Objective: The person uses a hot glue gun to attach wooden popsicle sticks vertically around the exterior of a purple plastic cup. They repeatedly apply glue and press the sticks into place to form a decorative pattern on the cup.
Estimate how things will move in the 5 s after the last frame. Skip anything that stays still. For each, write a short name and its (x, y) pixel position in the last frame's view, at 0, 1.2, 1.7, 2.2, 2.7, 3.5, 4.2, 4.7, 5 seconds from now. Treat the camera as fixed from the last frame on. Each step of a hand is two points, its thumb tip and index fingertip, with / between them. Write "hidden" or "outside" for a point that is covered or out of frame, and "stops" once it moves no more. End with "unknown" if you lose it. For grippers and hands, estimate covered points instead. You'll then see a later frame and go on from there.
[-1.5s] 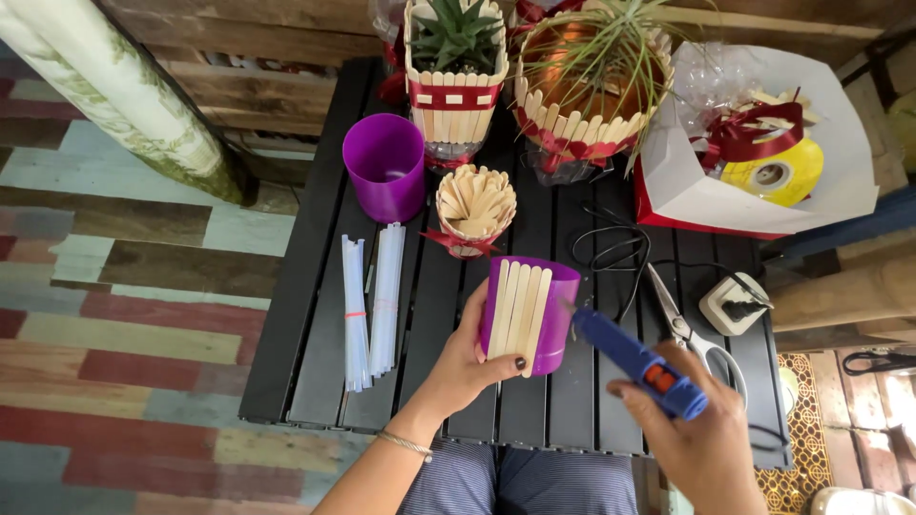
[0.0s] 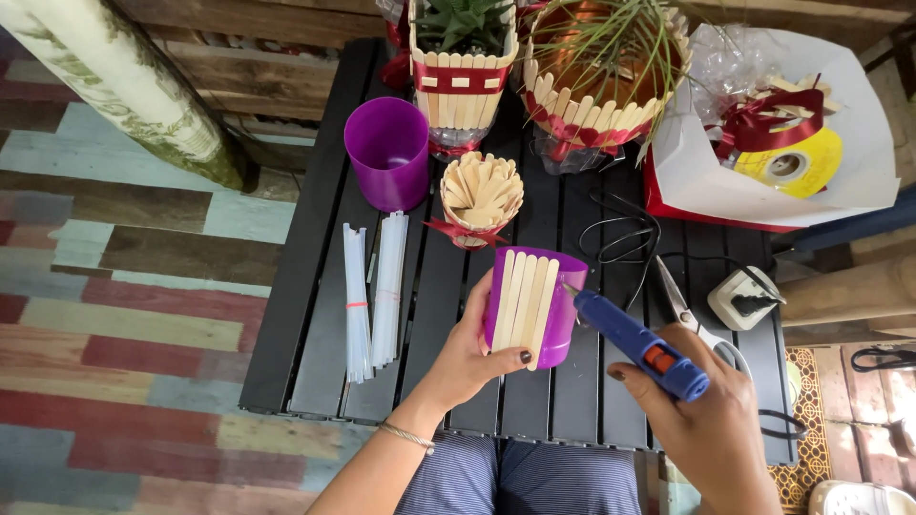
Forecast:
purple cup with glued popsicle sticks: (534, 308) (532, 307) (533, 308) (532, 307) (533, 308) (535, 309) (533, 307) (530, 307) (510, 318)
blue hot glue gun: (641, 348) (625, 379) (639, 354) (628, 381) (627, 379) (642, 349) (627, 392) (685, 387) (707, 358)
left hand: (528, 354)/(505, 267) (527, 352)/(505, 266) (525, 353)/(506, 268) (526, 352)/(505, 267) (526, 354)/(505, 267) (528, 355)/(508, 268) (527, 352)/(505, 267) (528, 357)/(494, 266) (516, 379)/(476, 282)
right hand: (619, 372)/(652, 363) (604, 405)/(640, 400) (616, 378)/(651, 372) (609, 405)/(642, 399) (608, 405)/(641, 395) (619, 372)/(659, 371) (606, 419)/(650, 416) (660, 410)/(647, 391) (667, 389)/(670, 351)

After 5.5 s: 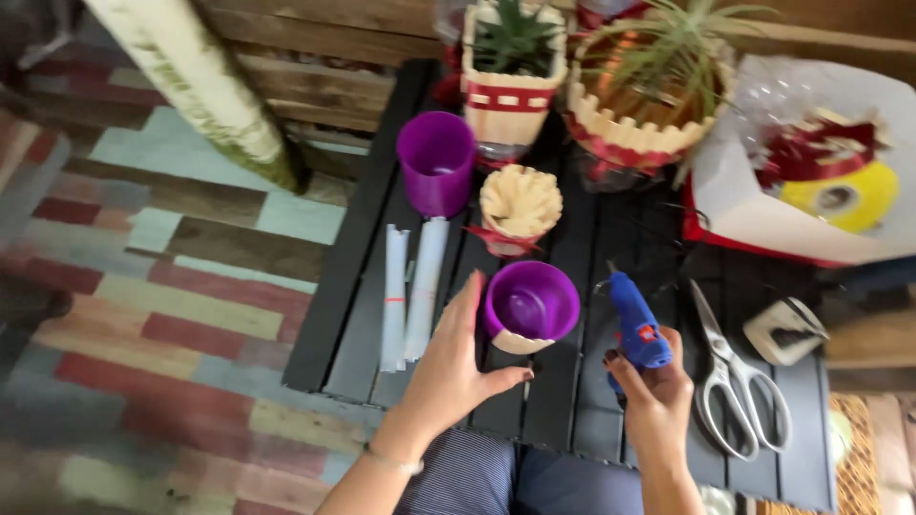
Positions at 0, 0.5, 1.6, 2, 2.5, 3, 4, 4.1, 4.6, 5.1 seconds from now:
purple cup with glued popsicle sticks: (528, 308) (528, 308) (536, 326) (533, 325) (530, 321) (526, 319) (534, 310) (532, 309) (533, 312) (538, 314)
blue hot glue gun: (638, 329) (598, 311) (645, 340) stops
wooden popsicle stick: hidden hidden hidden hidden (510, 219) (519, 215) (583, 337) (578, 341) (565, 331) (562, 321)
left hand: (528, 374)/(476, 274) (511, 367)/(449, 247) (530, 355)/(513, 282) (524, 352)/(511, 281) (526, 349)/(510, 283) (520, 343)/(505, 285) (533, 342)/(519, 285) (531, 340)/(516, 280) (552, 354)/(518, 282) (557, 371)/(521, 286)
right hand: (613, 356)/(637, 340) (589, 341)/(594, 329) (524, 218)/(506, 224) (542, 222)/(507, 234) (534, 197)/(521, 207) (543, 188)/(519, 187) (633, 299)/(603, 210) (626, 303)/(593, 215) (591, 282)/(555, 228) (572, 280)/(559, 219)

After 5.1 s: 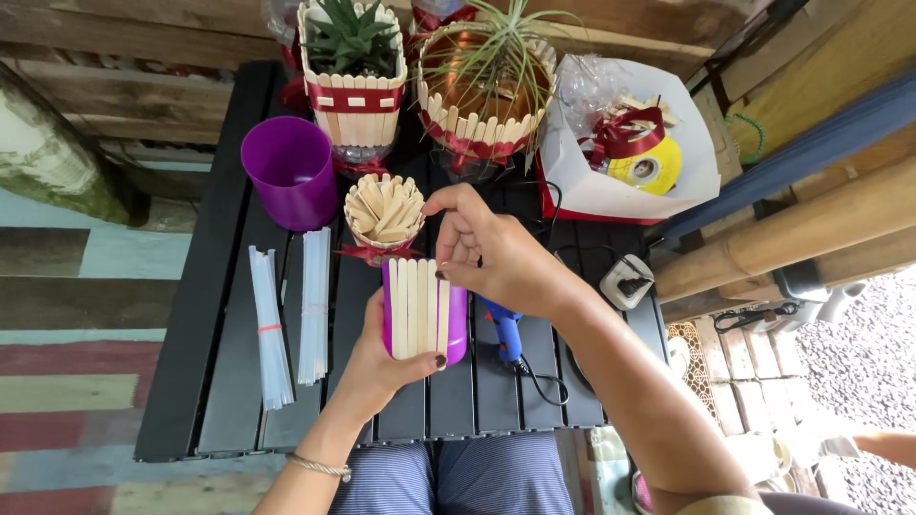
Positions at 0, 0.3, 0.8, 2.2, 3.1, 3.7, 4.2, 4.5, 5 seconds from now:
purple cup with glued popsicle sticks: (425, 312) (426, 315) (421, 314) (412, 311) (413, 313) (400, 292) (383, 301) stops
blue hot glue gun: (505, 323) (505, 323) (505, 323) (505, 323) (505, 323) (505, 323) (505, 323) (498, 308) (562, 319)
wooden popsicle stick: (444, 315) (443, 313) (438, 317) (437, 320) (437, 318) (427, 320) (401, 336) stops
left hand: (449, 363)/(406, 287) (439, 361)/(404, 285) (440, 358)/(400, 282) (433, 351)/(383, 275) (441, 345)/(383, 272) (396, 346)/(323, 288) (277, 324)/(252, 313) (273, 315)/(239, 299) (265, 289)/(234, 283)
right hand: (448, 273)/(425, 216) (465, 238)/(441, 235) (441, 296)/(439, 288) (441, 323)/(439, 310) (433, 329)/(427, 306) (420, 315)/(426, 311) (469, 295)/(458, 264) (492, 342)/(510, 325) (539, 350)/(542, 358)

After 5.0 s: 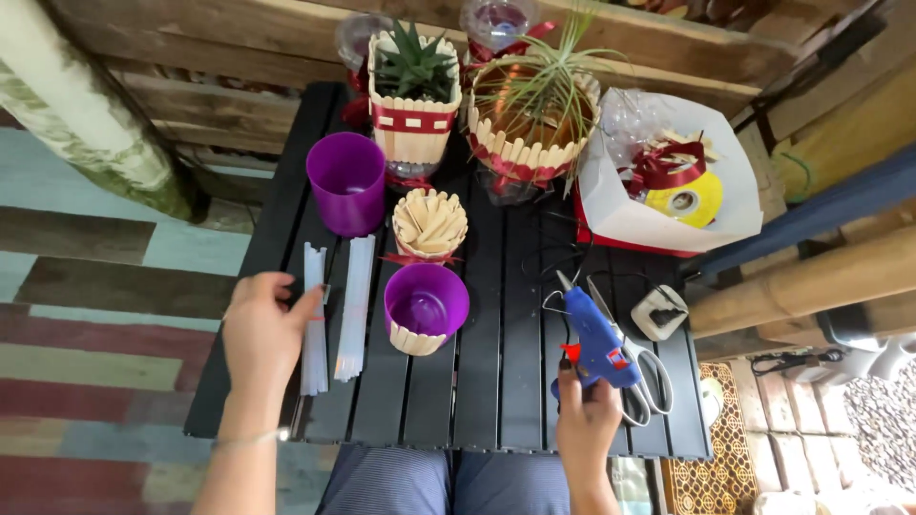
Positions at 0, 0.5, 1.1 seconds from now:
blue hot glue gun: (595, 343) (522, 316) (523, 319)
bundle of glue sticks with red band: (313, 318) (308, 370) (487, 420)
left hand: (316, 290)/(289, 282) (304, 347)/(321, 323) (498, 445)/(486, 412)
right hand: (569, 373)/(572, 381) (510, 339)/(522, 333) (509, 415)/(507, 433)

